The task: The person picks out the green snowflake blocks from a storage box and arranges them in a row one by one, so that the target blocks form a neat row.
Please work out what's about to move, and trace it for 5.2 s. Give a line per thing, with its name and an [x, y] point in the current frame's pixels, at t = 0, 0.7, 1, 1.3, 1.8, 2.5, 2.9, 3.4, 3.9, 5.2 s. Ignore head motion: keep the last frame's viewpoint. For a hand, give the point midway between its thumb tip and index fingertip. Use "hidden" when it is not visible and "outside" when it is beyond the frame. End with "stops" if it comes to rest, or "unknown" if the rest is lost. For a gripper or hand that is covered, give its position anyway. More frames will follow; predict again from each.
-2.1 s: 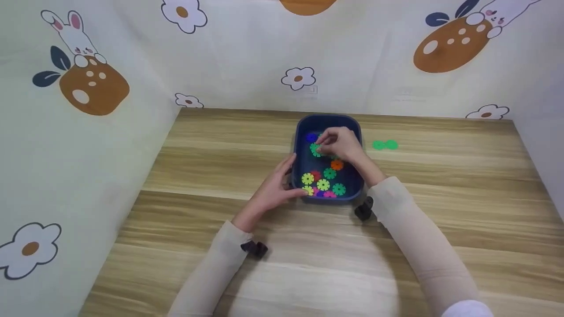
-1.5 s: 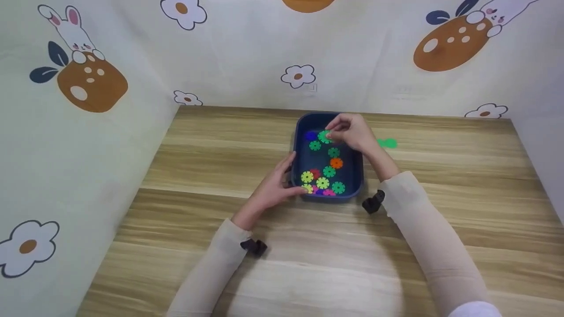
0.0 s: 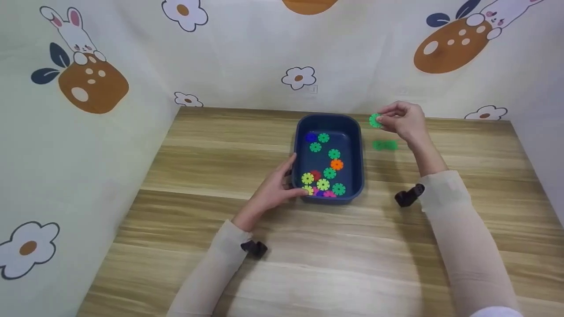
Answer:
green snowflake block: [375, 121] [397, 124] [401, 128] [405, 131] [404, 143] stops
right hand: [373, 119] [396, 123] [400, 128] [402, 132] [404, 142] [403, 146] [402, 145] [406, 139] [398, 131] [358, 121]

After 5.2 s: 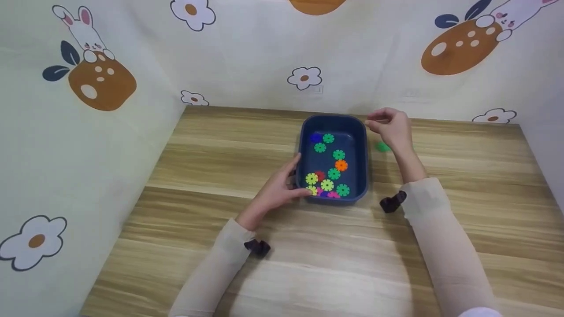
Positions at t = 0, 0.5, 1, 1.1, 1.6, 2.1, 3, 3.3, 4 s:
green snowflake block: [320, 148] [320, 148] [320, 148] [320, 148] [320, 148] [319, 157] [317, 164] [315, 163] [314, 159]
right hand: [364, 123] [342, 125] [325, 132] [322, 134] [317, 143] [315, 158] [314, 164] [313, 161] [313, 156]

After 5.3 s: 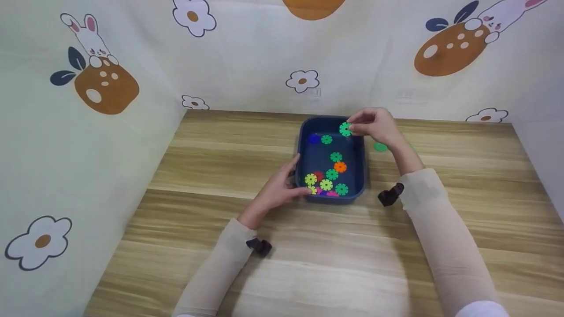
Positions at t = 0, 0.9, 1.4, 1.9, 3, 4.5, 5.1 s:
green snowflake block: [345, 129] [374, 121] [391, 121] [405, 125] [418, 137] [418, 147] [417, 147]
right hand: [345, 128] [375, 120] [391, 121] [405, 125] [417, 138] [418, 145] [416, 129]

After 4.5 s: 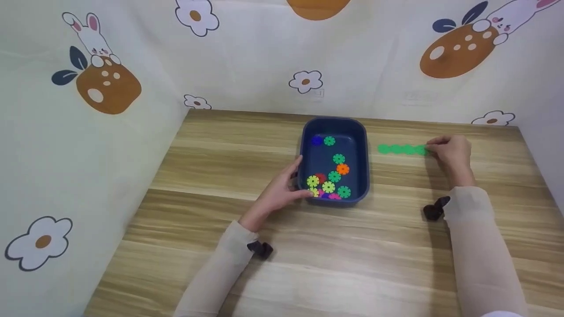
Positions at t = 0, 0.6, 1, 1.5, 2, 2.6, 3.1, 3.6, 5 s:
green snowflake block: [330, 141] [330, 141] [330, 141] [330, 141] [330, 141] [330, 141] [330, 141] [328, 149] [321, 149]
right hand: [422, 148] [420, 132] [407, 124] [385, 120] [363, 118] [340, 124] [328, 135] [324, 149] [319, 147]

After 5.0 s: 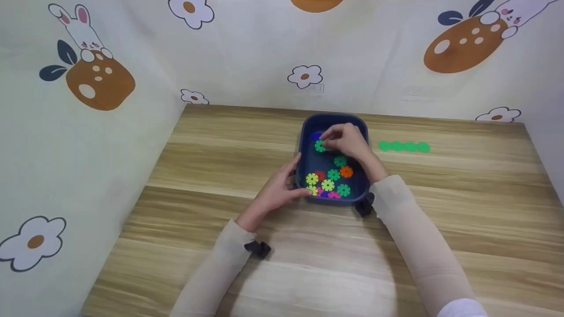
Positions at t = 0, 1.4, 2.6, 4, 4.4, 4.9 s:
green snowflake block: [320, 146] [385, 124] [440, 142] [437, 148] stops
right hand: [318, 144] [385, 123] [438, 141] [436, 148] [436, 138] [411, 131]

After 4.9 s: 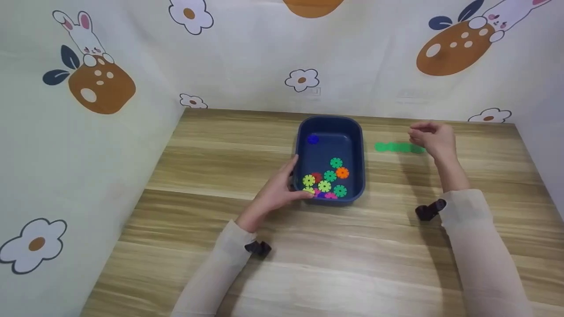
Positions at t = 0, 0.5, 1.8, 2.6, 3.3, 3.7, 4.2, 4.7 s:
green snowflake block: [330, 176] [330, 176] [330, 176] [321, 176] [316, 171] [320, 161] [334, 145] [358, 131]
right hand: [406, 132] [374, 131] [319, 171] [319, 178] [316, 170] [321, 160] [335, 144] [361, 129]

